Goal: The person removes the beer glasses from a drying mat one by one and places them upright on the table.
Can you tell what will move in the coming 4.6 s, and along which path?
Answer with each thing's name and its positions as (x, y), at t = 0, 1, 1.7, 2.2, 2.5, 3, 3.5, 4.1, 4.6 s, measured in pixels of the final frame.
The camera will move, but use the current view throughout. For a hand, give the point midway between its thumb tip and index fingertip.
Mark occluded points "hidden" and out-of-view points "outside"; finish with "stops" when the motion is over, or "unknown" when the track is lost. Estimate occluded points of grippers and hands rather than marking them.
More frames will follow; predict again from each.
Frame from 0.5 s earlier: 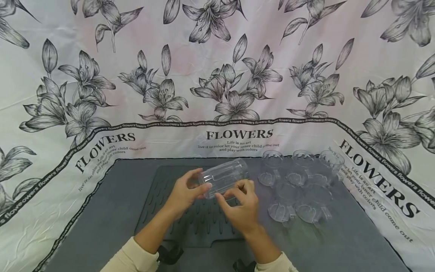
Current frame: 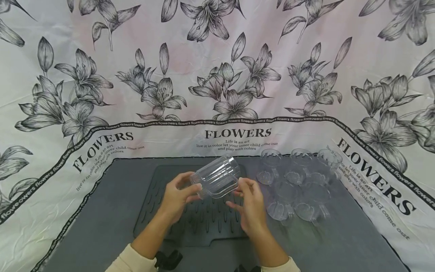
clear beer glass with handle: (216, 178) (211, 179) (234, 168) (256, 163) (279, 160) (320, 161) (348, 168) (362, 175) (355, 188)
left hand: (202, 179) (207, 188) (179, 189) (163, 193) (154, 197) (148, 206) (149, 216) (150, 222) (151, 222)
right hand: (243, 179) (223, 186) (248, 183) (270, 178) (294, 176) (333, 177) (363, 182) (378, 192) (369, 201)

